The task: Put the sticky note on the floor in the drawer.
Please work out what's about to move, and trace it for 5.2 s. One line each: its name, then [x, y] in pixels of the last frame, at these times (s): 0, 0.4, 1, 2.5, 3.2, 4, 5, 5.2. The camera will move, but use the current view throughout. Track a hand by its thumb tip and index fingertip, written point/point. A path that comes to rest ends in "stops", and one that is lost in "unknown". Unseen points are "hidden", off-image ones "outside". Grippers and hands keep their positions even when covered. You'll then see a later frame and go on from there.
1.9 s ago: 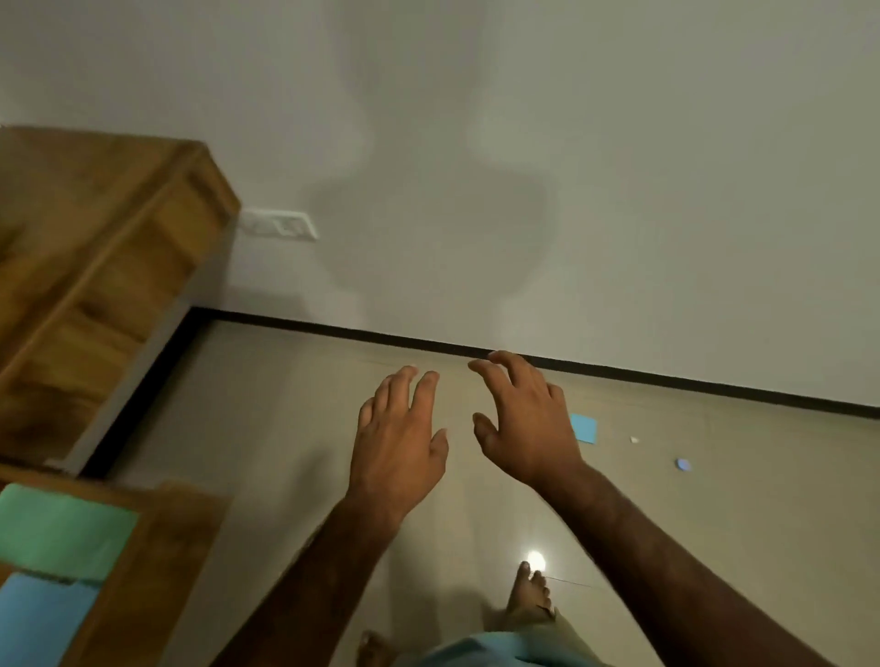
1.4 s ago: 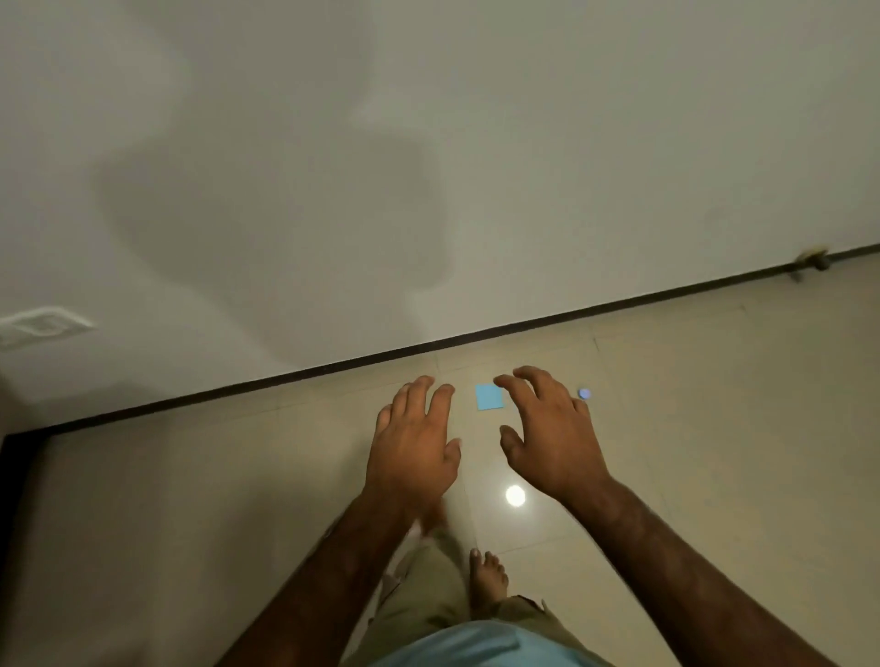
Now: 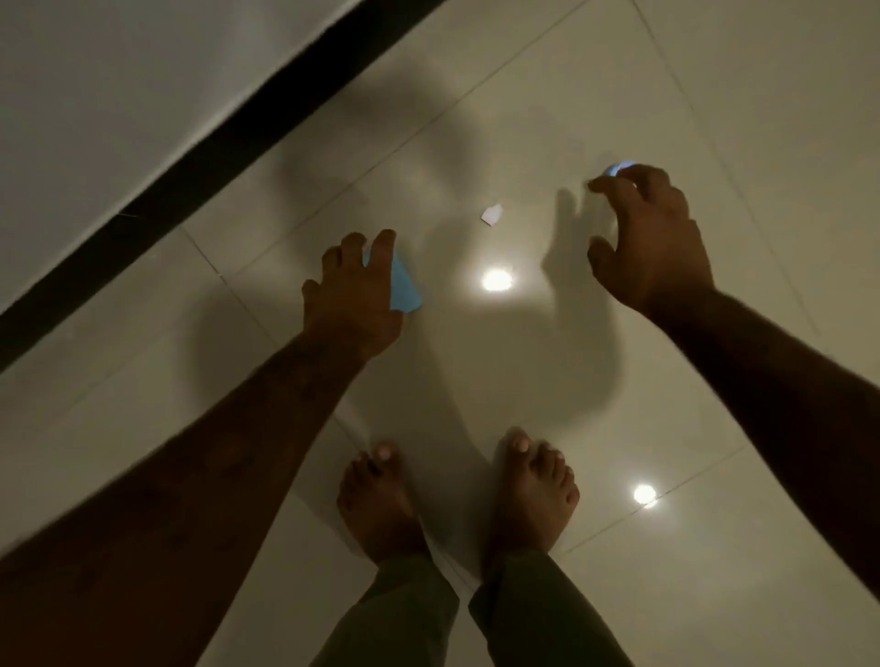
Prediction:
blue sticky note: [397, 283] [397, 284] [431, 359] hidden hidden hidden hidden hidden
small round blue container: [620, 168] [600, 187] [577, 292] hidden hidden hidden hidden hidden
left hand: [399, 317]/[383, 233] [392, 321]/[362, 244] [430, 353]/[408, 313] unknown
right hand: [598, 250]/[599, 189] [616, 204]/[599, 174] [571, 301]/[552, 255] unknown

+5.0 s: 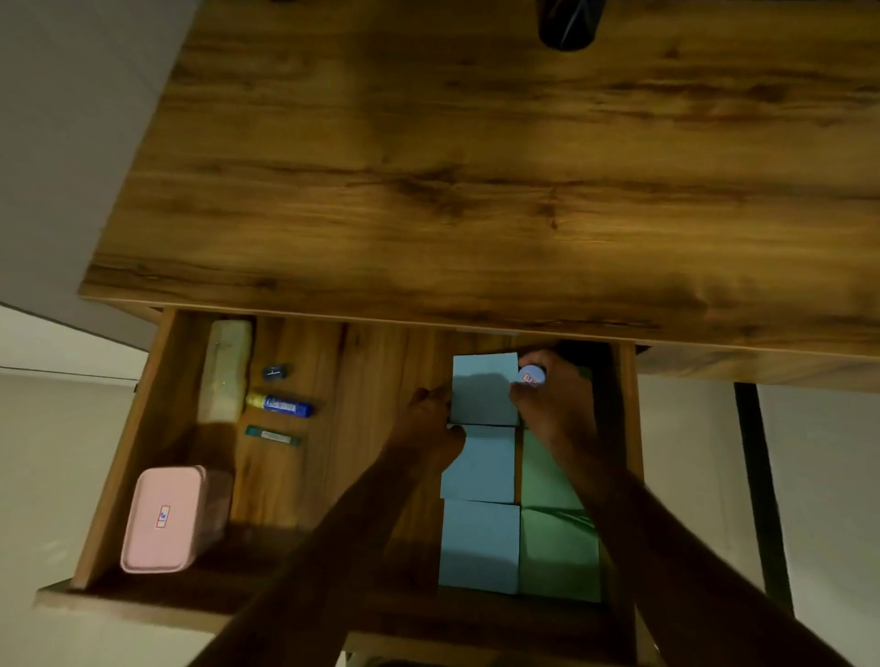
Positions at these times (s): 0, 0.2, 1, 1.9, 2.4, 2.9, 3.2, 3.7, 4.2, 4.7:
small round blue container: [532, 375] [535, 378] [283, 449] [266, 475] [257, 489] stops
wooden desk drawer: [366, 474] [366, 474] [366, 474] [366, 474] [366, 474] [366, 474] [366, 474] [375, 468] [379, 435] [395, 385]
left hand: [458, 429]/[454, 390] [458, 428]/[455, 393] [277, 474]/[254, 441] [275, 502]/[272, 475] [344, 555]/[350, 520] outside outside [259, 598]/[297, 609] [271, 539]/[310, 549] [294, 436]/[330, 457]
right hand: [514, 384]/[517, 369] [526, 381]/[523, 380] [293, 459]/[288, 430] [273, 481]/[285, 467] [358, 558]/[352, 507] outside/[383, 666] outside [405, 629]/[394, 623] [412, 568]/[383, 583] [423, 456]/[411, 465]

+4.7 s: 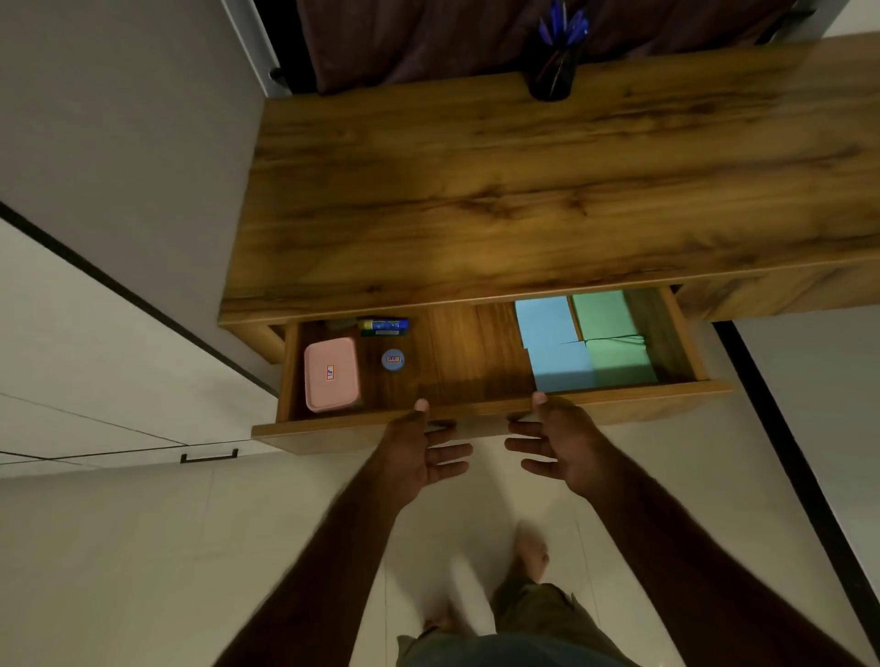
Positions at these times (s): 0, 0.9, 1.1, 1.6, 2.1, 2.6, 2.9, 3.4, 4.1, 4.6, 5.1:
wooden desk drawer: [478, 364] [475, 342] [476, 339] [474, 340] [502, 331] [502, 331] [502, 331] [502, 331] hidden hidden hidden
black pen holder with pens: [553, 63] [553, 63] [553, 63] [553, 63] [553, 63] [553, 63] [553, 63] [553, 63] [554, 60] [575, 59] [749, 49]
left hand: [426, 398]/[448, 421] [421, 311]/[428, 324] [436, 325]/[434, 325] [435, 326]/[432, 315] [442, 334]/[434, 323] [472, 296]/[470, 274] [534, 236]/[503, 167] [570, 149]/[542, 93] [550, 74]/[525, 52] [571, 72]/[571, 38] [769, 52]/[752, 29]
right hand: [536, 392]/[521, 410] [516, 308]/[510, 324] [503, 320]/[499, 322] [499, 317]/[498, 307] [498, 334]/[510, 326] [515, 287]/[512, 259] [552, 248]/[568, 173] [577, 147]/[601, 74] [542, 71]/[575, 61] [569, 68]/[589, 39] [755, 53]/[775, 18]

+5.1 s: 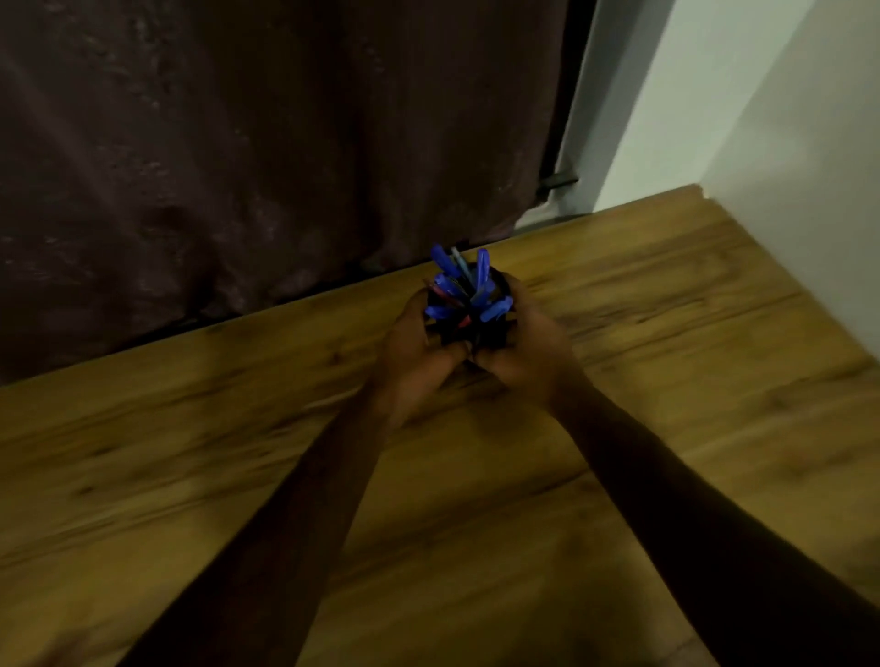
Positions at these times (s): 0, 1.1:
black pen holder with pens: [469, 305] [651, 224]
left hand: [478, 341]/[458, 291] [654, 249]/[643, 205]
right hand: [459, 343]/[486, 270] [638, 256]/[666, 205]

